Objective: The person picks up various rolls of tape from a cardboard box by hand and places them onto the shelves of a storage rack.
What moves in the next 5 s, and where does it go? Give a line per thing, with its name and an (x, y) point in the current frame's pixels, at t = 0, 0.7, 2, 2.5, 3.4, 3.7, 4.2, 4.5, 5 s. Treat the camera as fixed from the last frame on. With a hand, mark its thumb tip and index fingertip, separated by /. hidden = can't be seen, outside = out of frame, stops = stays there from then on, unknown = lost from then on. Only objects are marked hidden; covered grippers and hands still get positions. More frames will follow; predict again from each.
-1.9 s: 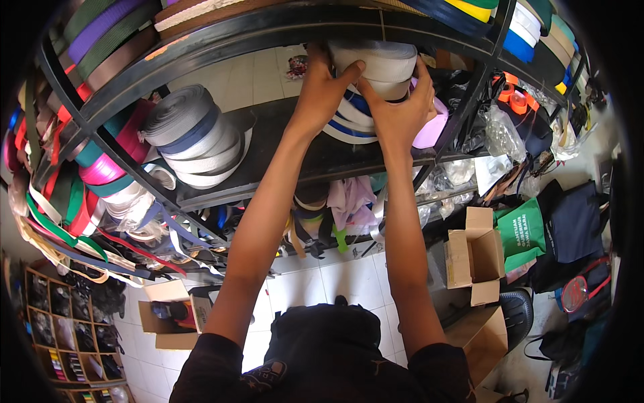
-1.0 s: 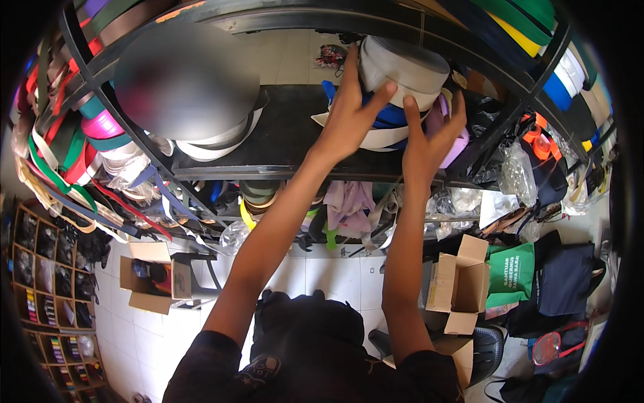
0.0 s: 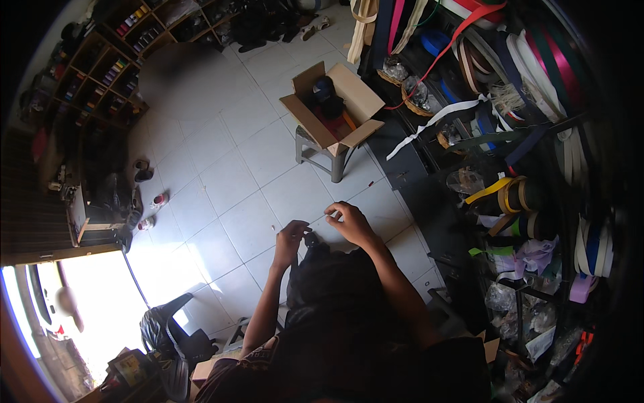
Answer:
black tape roll: hidden hidden hidden (331, 120) (323, 87) (314, 80) (326, 80) (329, 102) (360, 90)
loose yellow-orange tape roll: hidden (342, 117) hidden (342, 112) (321, 72) (311, 65) (316, 69) (322, 88) (323, 109)
left hand: (302, 228)/(307, 225) (306, 167)/(309, 167) (303, 127)/(306, 130) (305, 131)/(308, 133) (329, 76)/(329, 81) (320, 66)/(325, 77) (315, 66)/(332, 75) (322, 84)/(334, 93) (328, 115)/(320, 94)
right hand: (328, 219)/(328, 214) (322, 152)/(324, 153) (334, 117)/(338, 121) (322, 117)/(336, 119) (317, 95)/(333, 68) (307, 91)/(319, 61) (317, 83)/(343, 82) (318, 99)/(339, 97) (352, 87)/(370, 91)

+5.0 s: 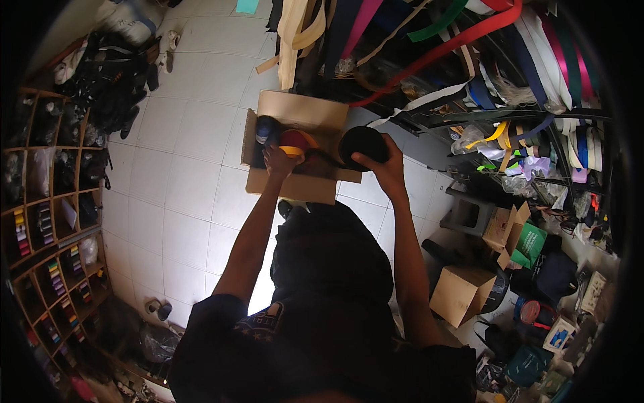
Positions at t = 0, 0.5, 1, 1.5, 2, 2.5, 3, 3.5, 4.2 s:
black tape roll: (362, 148) (353, 146) (362, 167) (429, 204) (496, 221) (521, 271) (531, 275) (569, 228) (594, 186)
loose yellow-orange tape roll: (290, 154) (299, 151) (309, 148) stops
left hand: (297, 155)/(271, 139) (350, 159)/(345, 135) (375, 165)/(362, 126) (437, 190)/(413, 139) (492, 201)/(476, 181) (528, 260)/(522, 235) (532, 273)/(533, 248) (571, 218)/(566, 197) (592, 184)/(596, 159)
right hand: (356, 154)/(368, 137) (349, 167)/(361, 126) (390, 137)/(380, 113) (472, 182)/(476, 148) (507, 221)/(516, 199) (532, 265)/(535, 249) (542, 267)/(543, 254) (575, 229)/(579, 216) (577, 192)/(590, 185)

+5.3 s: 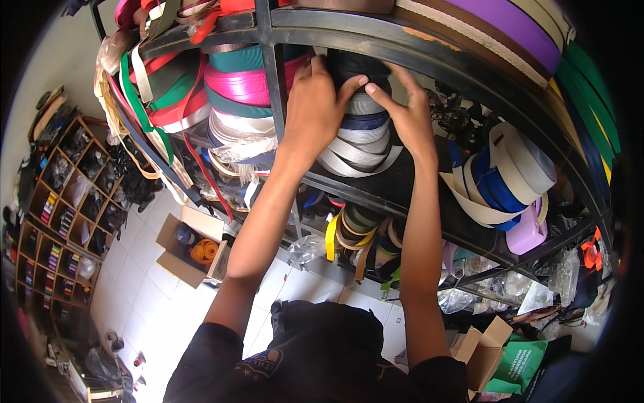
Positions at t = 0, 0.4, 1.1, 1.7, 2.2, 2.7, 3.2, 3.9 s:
left hand: (368, 81)/(325, 58) (355, 96)/(326, 60) (202, 248)/(209, 251) (208, 259)/(209, 258) (226, 254)/(221, 251) (212, 263)/(202, 247) (207, 258)/(195, 245) (206, 260)/(197, 251)
right hand: (374, 87)/(391, 60) (373, 96)/(393, 68) (216, 258)/(219, 253) (202, 279)/(205, 279) (222, 285)/(227, 286) (206, 252)/(214, 242) (201, 255)/(209, 248) (203, 245)/(211, 237)

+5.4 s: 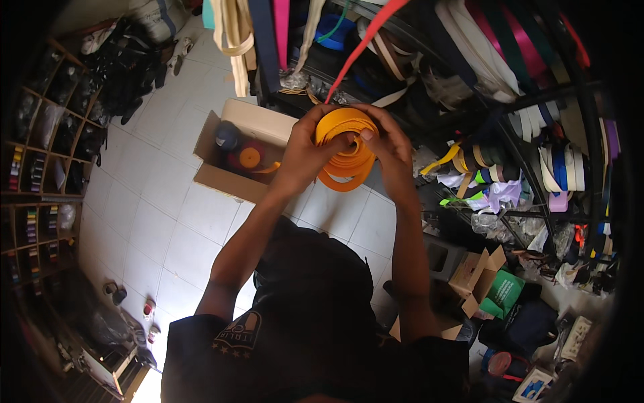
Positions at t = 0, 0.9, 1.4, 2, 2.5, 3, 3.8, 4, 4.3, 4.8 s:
loose yellow-orange tape roll: (345, 143) (424, 165) (400, 124) (437, 164) (425, 153) (436, 150) (439, 156) (424, 135) (428, 130) (465, 170)
left hand: (353, 139)/(347, 117) (442, 162)/(438, 151) (424, 128)/(419, 118) (446, 172)/(452, 148) (449, 164)/(449, 141) (457, 166)/(456, 140) (462, 174)/(466, 139) (452, 158)/(457, 117) (452, 154)/(455, 114) (473, 180)/(485, 146)
right hand: (364, 130)/(355, 108) (465, 205)/(468, 191) (438, 220)/(432, 207) (473, 180)/(477, 146) (497, 193)/(501, 174) (470, 220)/(477, 191) (496, 189)/(507, 171) (494, 197)/(505, 184) (469, 211)/(481, 189) (496, 192)/(498, 162)

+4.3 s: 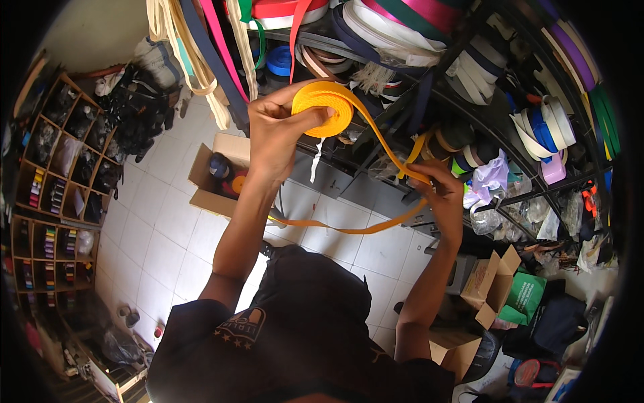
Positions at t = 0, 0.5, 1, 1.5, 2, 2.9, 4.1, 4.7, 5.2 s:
loose yellow-orange tape roll: (322, 110) (357, 130) (353, 131) (340, 136) (365, 117) (385, 131) (389, 133) (395, 145) (397, 138)
left hand: (327, 116)/(324, 83) (361, 134)/(363, 97) (357, 143)/(365, 107) (347, 145)/(351, 102) (368, 120)/(360, 87) (389, 139)/(385, 99) (386, 135)/(384, 113) (391, 153)/(395, 131) (390, 141)/(389, 127)
right hand: (409, 184)/(414, 155) (385, 135)/(374, 103) (409, 137)/(383, 117) (440, 167)/(428, 148) (365, 173)/(371, 151) (398, 145)/(415, 120) (395, 131)/(402, 110) (404, 140)/(403, 123) (417, 148)/(427, 131)

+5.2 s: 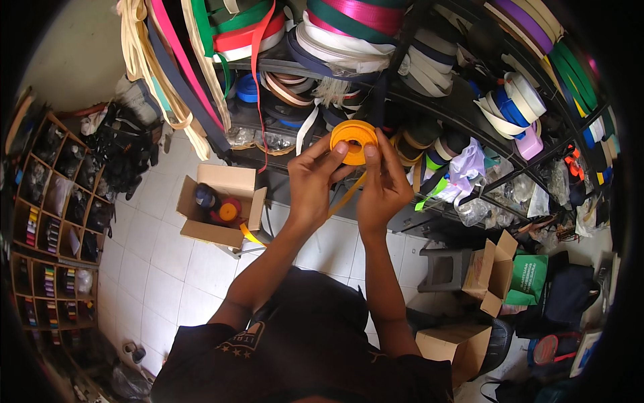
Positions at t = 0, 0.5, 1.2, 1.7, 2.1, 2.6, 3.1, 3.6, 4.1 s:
loose yellow-orange tape roll: (354, 142) (375, 174) (387, 176) (387, 185) (376, 169) (350, 169) (339, 170) (357, 170) (368, 182)
left hand: (347, 146)/(347, 134) (373, 169)/(374, 152) (385, 177)/(379, 164) (385, 187)/(382, 167) (370, 169)/(366, 157) (352, 165)/(356, 149) (331, 161)/(339, 153) (344, 167)/(350, 158) (359, 174)/(363, 169)
right hand: (373, 148)/(382, 131) (386, 162)/(381, 149) (402, 186)/(408, 170) (402, 182)/(401, 166) (396, 176)/(402, 163) (361, 162)/(367, 150) (350, 157)/(355, 147) (368, 167)/(375, 155) (381, 175)/(384, 164)

